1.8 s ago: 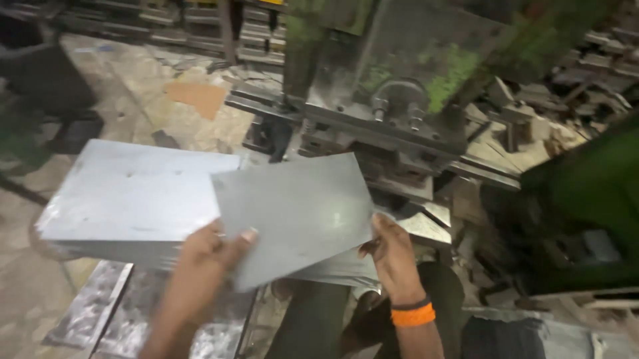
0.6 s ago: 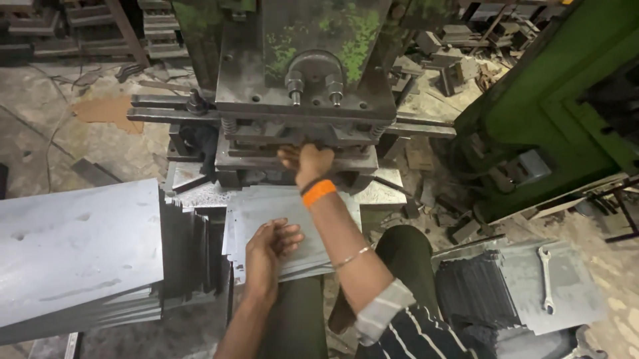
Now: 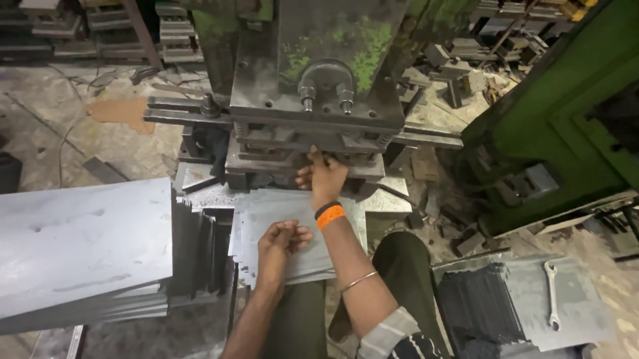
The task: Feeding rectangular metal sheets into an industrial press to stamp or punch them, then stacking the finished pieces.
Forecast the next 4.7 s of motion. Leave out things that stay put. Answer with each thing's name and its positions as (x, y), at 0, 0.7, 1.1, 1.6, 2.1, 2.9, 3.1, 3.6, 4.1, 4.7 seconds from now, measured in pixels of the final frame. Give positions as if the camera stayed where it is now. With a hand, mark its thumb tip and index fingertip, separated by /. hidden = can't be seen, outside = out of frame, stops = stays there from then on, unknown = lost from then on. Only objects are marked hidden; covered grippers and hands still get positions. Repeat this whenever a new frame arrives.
grey rectangular metal sheet: (312, 140) (307, 141) (303, 139) (304, 147) (298, 205) (296, 215) (296, 218) (295, 226) stops
grey rectangular metal sheet: (75, 244) (75, 244) (75, 244) (75, 244) (75, 244) (271, 234) (309, 205) (312, 138) (308, 143) (310, 144)
left hand: (289, 225)/(296, 224) (286, 223)/(294, 221) (283, 222)/(289, 221) (285, 230)/(290, 227) (38, 198)/outside (220, 259)/(194, 243) (255, 216)/(248, 209) (268, 223)/(288, 222) (288, 236)/(297, 232) (285, 238)/(294, 234)
right hand: (313, 149)/(309, 159) (311, 150)/(303, 161) (302, 151)/(300, 159) (305, 159)/(308, 157) (315, 239)/(304, 259) (339, 220)/(342, 231) (337, 230)/(340, 226) (321, 149)/(314, 153) (318, 149)/(310, 160) (314, 157)/(308, 166)

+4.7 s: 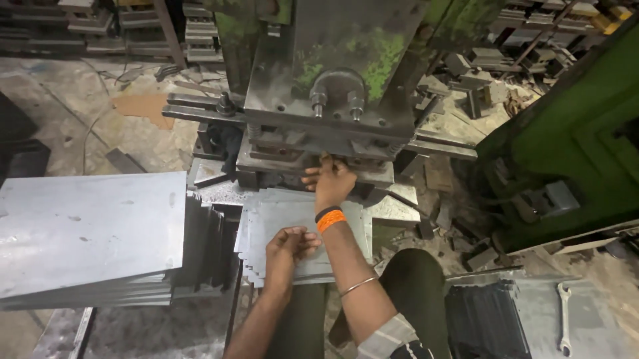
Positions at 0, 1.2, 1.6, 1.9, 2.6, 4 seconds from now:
grey rectangular metal sheet: (324, 143) (315, 229) hidden hidden hidden hidden
stack of notched metal sheets: hidden (313, 236) (315, 236) (322, 235) (355, 234) (322, 236)
left hand: (295, 233)/(304, 230) (262, 236)/(235, 221) (289, 235)/(248, 217) (305, 236)/(264, 212) (302, 226)/(287, 209) (282, 231)/(254, 202)
right hand: (328, 155)/(322, 163) (340, 258)/(341, 273) (357, 230)/(371, 230) (371, 231)/(388, 234) (404, 248)/(408, 237) (366, 232)/(391, 207)

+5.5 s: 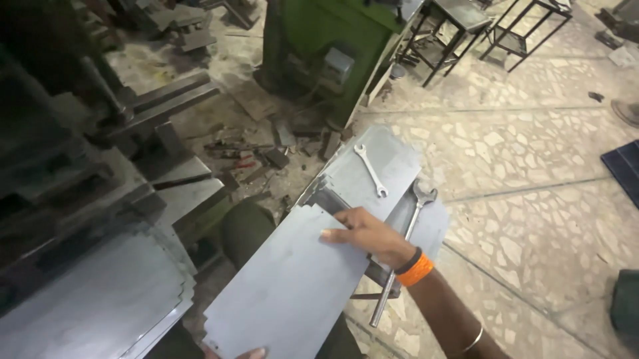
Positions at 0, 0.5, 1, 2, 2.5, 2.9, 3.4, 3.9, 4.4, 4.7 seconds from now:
stack of notched metal sheets: (285, 289) (301, 265) (316, 243) (349, 187) (357, 186) (360, 181) (364, 189) (363, 190) (357, 170) (357, 170)
small steel wrench: (370, 171) (377, 173) (428, 192) (391, 122) (382, 128) (432, 121) (431, 178) (426, 172) (183, 182) (133, 175)
right hand: (327, 229)/(328, 231) (381, 187)/(390, 190) (433, 204)/(425, 206) (388, 135)/(391, 140) (384, 136)/(391, 140) (431, 136)/(427, 130) (420, 180)/(419, 182) (420, 177)/(423, 175) (191, 189)/(187, 185) (148, 185)/(133, 171)

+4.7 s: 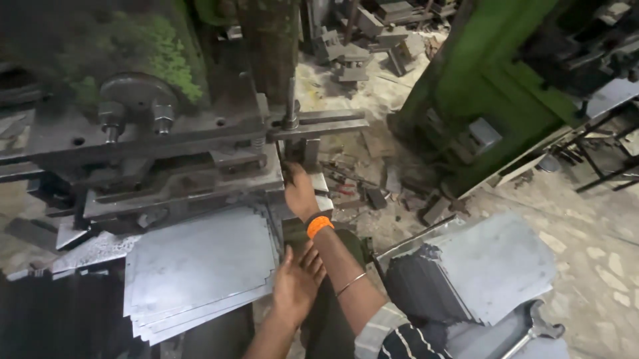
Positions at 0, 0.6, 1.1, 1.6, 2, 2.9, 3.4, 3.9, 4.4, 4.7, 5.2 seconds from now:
stack of notched metal sheets: (489, 265) (489, 265) (489, 265) (489, 265) (489, 265) (489, 265) (513, 270) (522, 252) stops
long open-ended wrench: (514, 349) (514, 349) outside outside (521, 256) (340, 275) (360, 215) hidden hidden hidden hidden
grey rectangular metal sheet: hidden hidden hidden hidden hidden hidden hidden hidden outside outside (19, 350)
left hand: (288, 248)/(313, 244) (454, 269)/(452, 243) (458, 345)/(453, 325) outside (453, 305)/(449, 350) (352, 291)/(356, 306) (490, 258)/(477, 224) (474, 245)/(466, 201) (43, 286)/(11, 244) outside outside
right hand: (289, 179)/(283, 162) (519, 358)/(532, 355) (481, 332)/(495, 344) (542, 352)/(536, 347) (471, 250)/(471, 231) (340, 239)/(339, 238) (549, 304)/(542, 298) (511, 281)/(549, 280) (175, 337)/(171, 328) outside/(74, 347) (111, 312)/(119, 300)

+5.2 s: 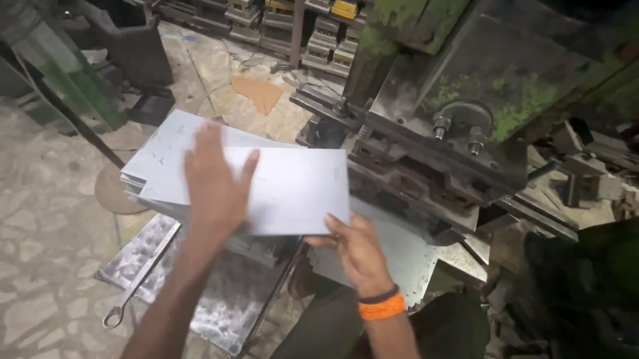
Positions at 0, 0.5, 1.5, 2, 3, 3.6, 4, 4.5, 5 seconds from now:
grey rectangular metal sheet: (272, 191) (367, 238) (434, 174) (431, 173) (418, 194) (376, 258) stops
grey rectangular metal sheet: (175, 165) (175, 165) (175, 165) (175, 165) (175, 165) (302, 218) (388, 226) (419, 200) (439, 176)
left hand: (263, 159)/(219, 130) (330, 250)/(324, 227) (376, 269)/(385, 272) (380, 253)/(388, 259) (333, 174)/(335, 172) (310, 184)/(270, 149) (347, 230)/(327, 212) (364, 213)/(369, 214) (369, 206)/(376, 207)
right hand: (327, 214)/(325, 210) (409, 263)/(406, 249) (440, 182)/(432, 185) (429, 189)/(419, 190) (418, 208)/(404, 218) (342, 232)/(338, 243) (445, 270)/(438, 265) (426, 226)/(432, 222) (421, 181)/(414, 182)

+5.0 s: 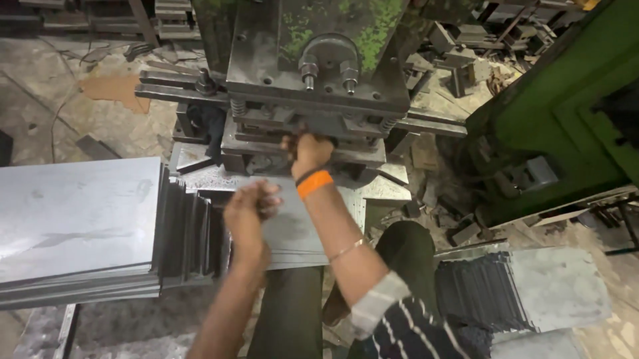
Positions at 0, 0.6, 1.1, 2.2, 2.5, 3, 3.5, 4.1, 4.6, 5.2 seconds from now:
grey rectangular metal sheet: (315, 124) (310, 124) (302, 130) (285, 170) (281, 245) stops
grey rectangular metal sheet: (65, 217) (65, 217) (65, 217) (65, 217) (128, 220) (292, 189) (311, 127) (310, 129) (302, 129) (302, 168)
left hand: (255, 186)/(264, 183) (275, 203)/(284, 203) (278, 203)/(287, 202) (68, 146)/(17, 120) (187, 196)/(145, 170) (235, 213)/(219, 197) (238, 191)/(256, 189) (268, 203)/(277, 204) (272, 200)/(280, 201) outside
right hand: (305, 134)/(300, 137) (308, 136)/(304, 144) (303, 143)/(299, 150) (301, 197)/(296, 211) (209, 237)/(203, 239) (361, 213)/(354, 212) (309, 134)/(300, 142) (306, 140)/(302, 149) (300, 145)/(294, 154) (301, 195)/(297, 204)

